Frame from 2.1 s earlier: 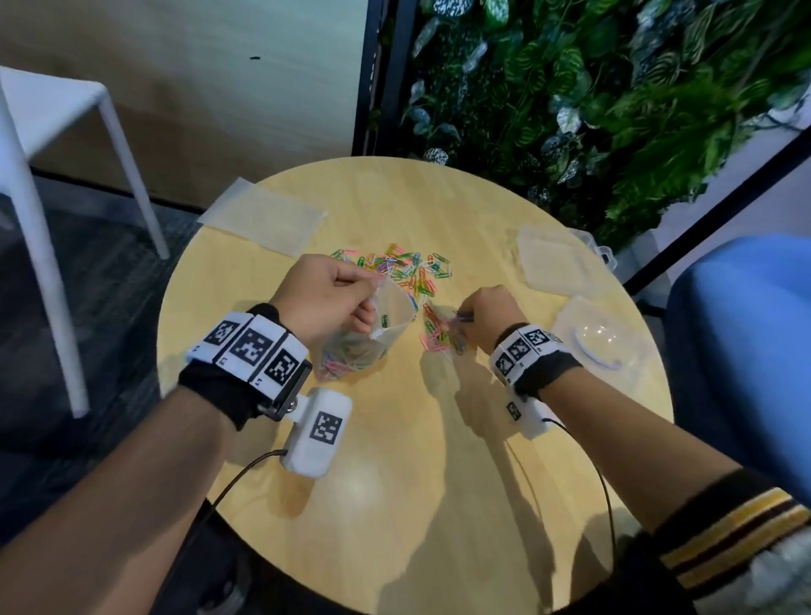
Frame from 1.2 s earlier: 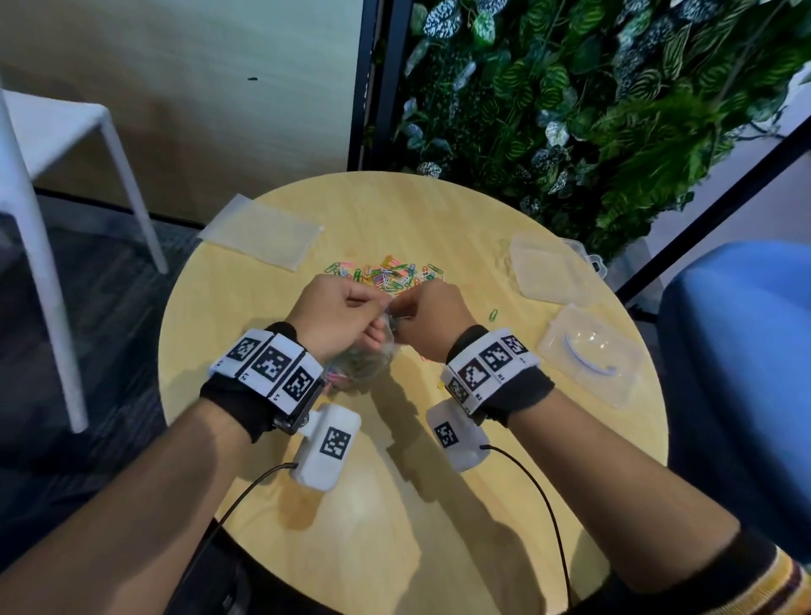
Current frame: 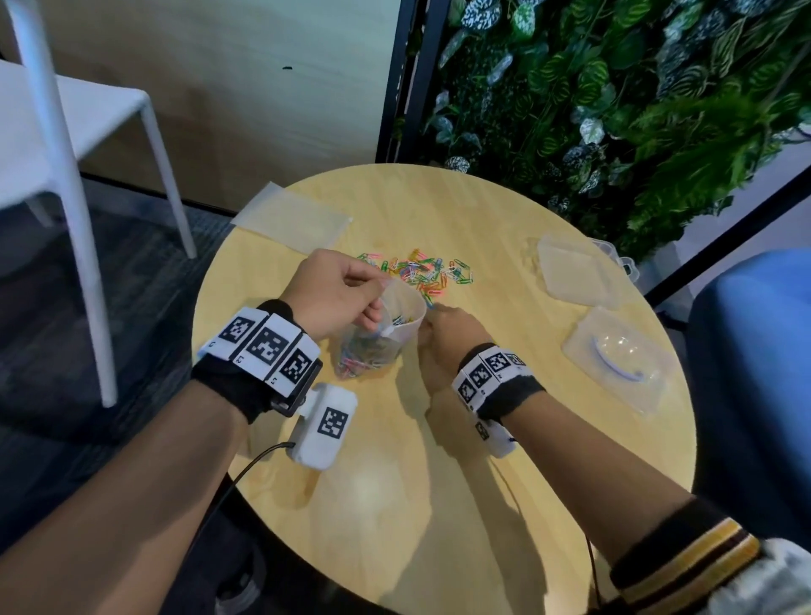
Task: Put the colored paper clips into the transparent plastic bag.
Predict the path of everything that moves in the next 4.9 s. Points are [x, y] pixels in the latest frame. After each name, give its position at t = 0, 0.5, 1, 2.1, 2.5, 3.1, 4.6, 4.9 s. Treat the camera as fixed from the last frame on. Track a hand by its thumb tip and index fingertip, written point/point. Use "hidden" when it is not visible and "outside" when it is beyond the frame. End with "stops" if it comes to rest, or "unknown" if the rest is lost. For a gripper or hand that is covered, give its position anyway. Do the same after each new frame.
colored paper clips: [421, 276] [431, 282] [430, 277] [428, 280] [428, 280] [429, 279] [405, 271] [411, 283]
transparent zip bag with paper clips: [381, 330] [387, 331] [384, 338] [365, 311] [363, 309] [379, 318] [359, 307] [368, 314]
left hand: [384, 281]/[392, 281] [396, 284]/[402, 283] [402, 281]/[408, 281] [357, 253]/[364, 261] [362, 259]/[367, 267] [384, 276]/[388, 282] [355, 260]/[367, 261] [372, 269]/[382, 271]
right hand: [427, 338]/[423, 328] [464, 316]/[463, 311] [419, 306]/[414, 299] [426, 361]/[456, 318] [461, 372]/[440, 341] [473, 319]/[474, 323] [423, 259]/[423, 246] [435, 296]/[429, 289]

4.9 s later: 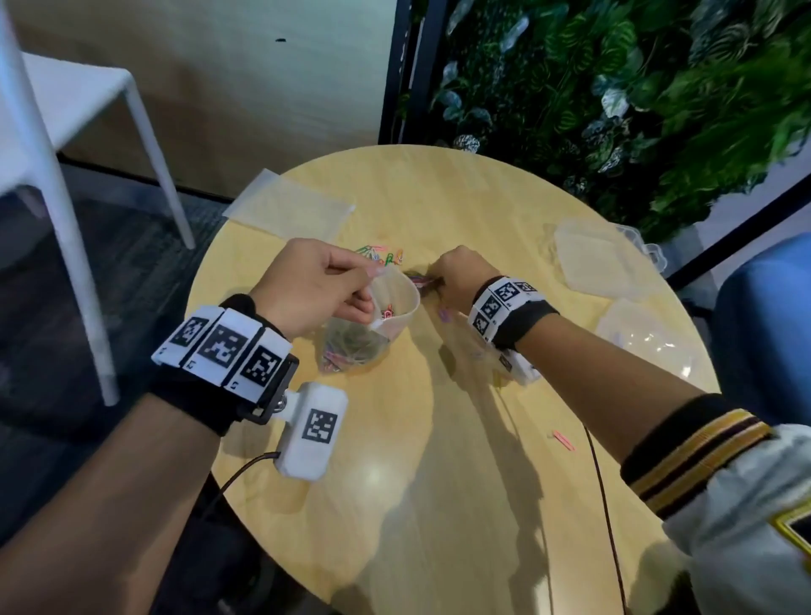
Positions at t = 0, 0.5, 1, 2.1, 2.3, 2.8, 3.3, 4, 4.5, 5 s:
colored paper clips: [418, 279] [458, 284] [399, 279] [447, 279] [454, 279] [443, 298] [396, 291] [418, 280] [447, 304] [452, 300]
transparent zip bag with paper clips: [371, 320] [383, 327] [377, 336] [284, 297] [297, 296] [335, 324] [348, 337] [369, 339] [330, 309] [321, 301]
left hand: [374, 270]/[385, 272] [394, 282]/[402, 283] [395, 288]/[406, 286] [281, 239]/[291, 239] [301, 241]/[311, 240] [351, 275]/[361, 275] [376, 286]/[388, 286] [391, 293]/[403, 289] [310, 255]/[328, 244] [307, 246]/[323, 238]
right hand: [445, 292]/[438, 284] [478, 264]/[474, 256] [412, 318]/[406, 313] [347, 263]/[368, 260] [350, 300]/[352, 277] [461, 314]/[461, 314] [394, 295]/[393, 291] [420, 321]/[406, 337] [463, 263]/[483, 256] [354, 325]/[351, 288]

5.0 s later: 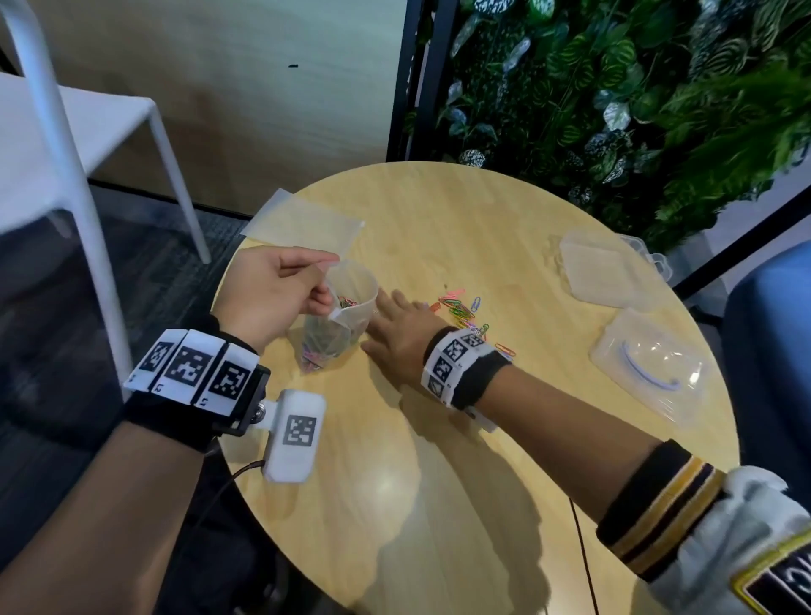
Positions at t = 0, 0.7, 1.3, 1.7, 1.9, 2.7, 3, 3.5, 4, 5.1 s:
colored paper clips: [460, 312] [455, 311] [494, 365] [480, 363] [475, 346] [484, 366] [500, 366] [475, 367] [466, 375] [511, 387]
transparent zip bag with paper clips: [337, 316] [344, 329] [397, 346] [387, 342] [378, 332] [385, 334] [389, 340] [385, 344] [378, 334] [391, 360]
left hand: [323, 264]/[338, 257] [342, 284]/[359, 275] [413, 303]/[425, 300] [395, 292]/[405, 284] [374, 285]/[386, 278] [382, 288]/[396, 284] [396, 294]/[411, 291] [394, 294]/[399, 287] [371, 293]/[380, 293] [389, 304]/[396, 305]
right hand: [366, 337]/[364, 301] [483, 346]/[483, 351] [437, 323]/[433, 320] [433, 291]/[418, 294] [457, 294]/[459, 283] [505, 353]/[497, 350] [502, 308]/[498, 303] [408, 304]/[406, 301] [463, 252]/[435, 252] [497, 410]/[487, 416]

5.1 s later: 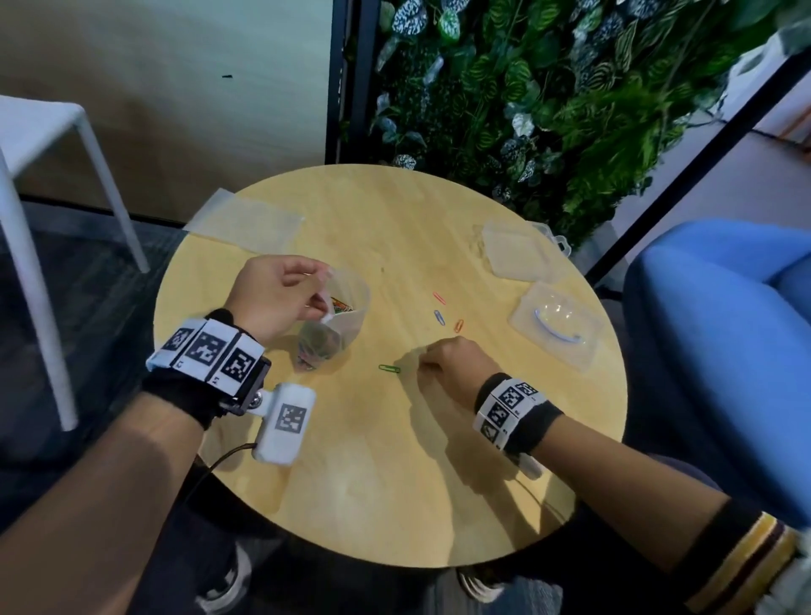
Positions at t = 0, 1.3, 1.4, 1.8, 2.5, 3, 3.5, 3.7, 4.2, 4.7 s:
colored paper clips: [437, 340] [372, 307] [371, 307] [422, 356] [430, 368] [421, 377] [430, 383] [424, 379] [419, 384] [400, 370]
transparent zip bag with paper clips: [331, 321] [345, 337] [345, 337] [342, 334] [346, 318] [345, 329] [351, 330] stops
left hand: [325, 272]/[332, 273] [362, 286]/[367, 279] [362, 287]/[366, 278] [356, 282]/[362, 272] [344, 275]/[349, 263] [341, 291]/[347, 278] [353, 296]/[360, 284] [365, 295]/[374, 286] [357, 289]/[365, 280] [354, 289]/[362, 279]
right hand: [430, 366]/[423, 374] [370, 299]/[368, 306] [382, 297]/[369, 304] [384, 295]/[368, 300] [427, 341]/[428, 317] [438, 379]/[424, 371] [454, 330]/[451, 328] [407, 293]/[408, 287] [425, 288]/[400, 285] [391, 372]/[401, 343]

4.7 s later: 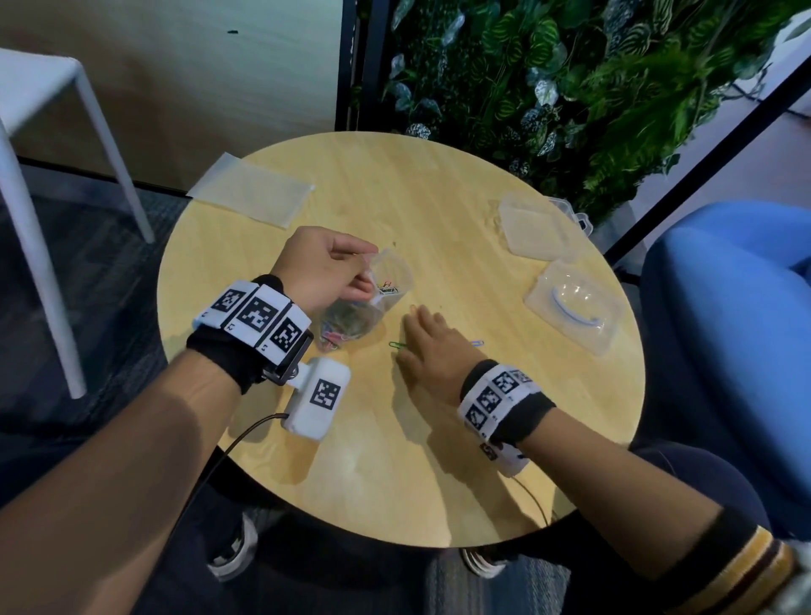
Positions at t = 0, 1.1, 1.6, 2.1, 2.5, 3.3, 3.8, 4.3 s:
colored paper clips: [412, 347] [456, 351] [470, 338] [382, 262] [475, 363] [499, 369] [494, 325] [489, 278]
right hand: [401, 349]/[412, 321] [484, 382]/[451, 355] [477, 329]/[477, 333] [386, 270]/[386, 265] [482, 271]/[436, 269] [514, 384]/[498, 374] [502, 354]/[504, 359] [491, 271]/[493, 272]

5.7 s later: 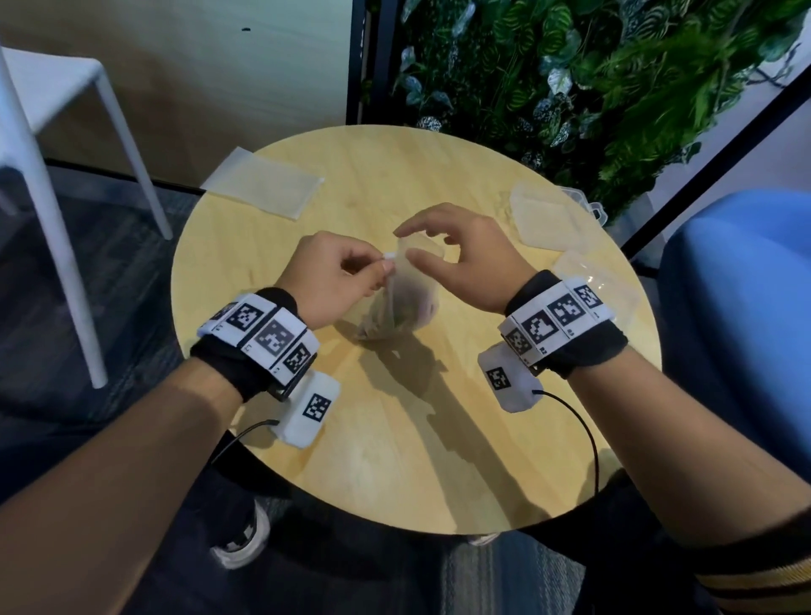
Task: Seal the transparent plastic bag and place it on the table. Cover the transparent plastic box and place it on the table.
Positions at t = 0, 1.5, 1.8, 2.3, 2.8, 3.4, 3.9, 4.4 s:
colored paper clips: [399, 311] [321, 311] [321, 311] [321, 311] [321, 311] [321, 311] [321, 311] hidden
transparent zip bag with paper clips: [399, 295] [331, 293] stops
empty flat translucent bag: [262, 183] [262, 183] [262, 175] [413, 178] [460, 364] [462, 353] [476, 331] [457, 326]
transparent plastic box: [551, 217] [551, 217] [537, 211] [434, 295] [461, 356] stops
clear lid with blue handle: [599, 287] [599, 287] [599, 287] [599, 287] [599, 287] [595, 289] [589, 301] [572, 242]
left hand: [388, 265]/[389, 275] [310, 210]/[299, 183] [300, 201]/[290, 206] [396, 183]/[391, 183] [478, 373]/[478, 345] [439, 340]/[444, 339] [449, 314]/[466, 308] [434, 260]/[424, 243]
right hand: [415, 249]/[397, 237] [543, 240]/[552, 219] [542, 229]/[542, 240] [437, 328]/[447, 332] [485, 359]/[476, 359] [570, 291]/[632, 291] [593, 325]/[609, 329] [611, 249]/[605, 235]

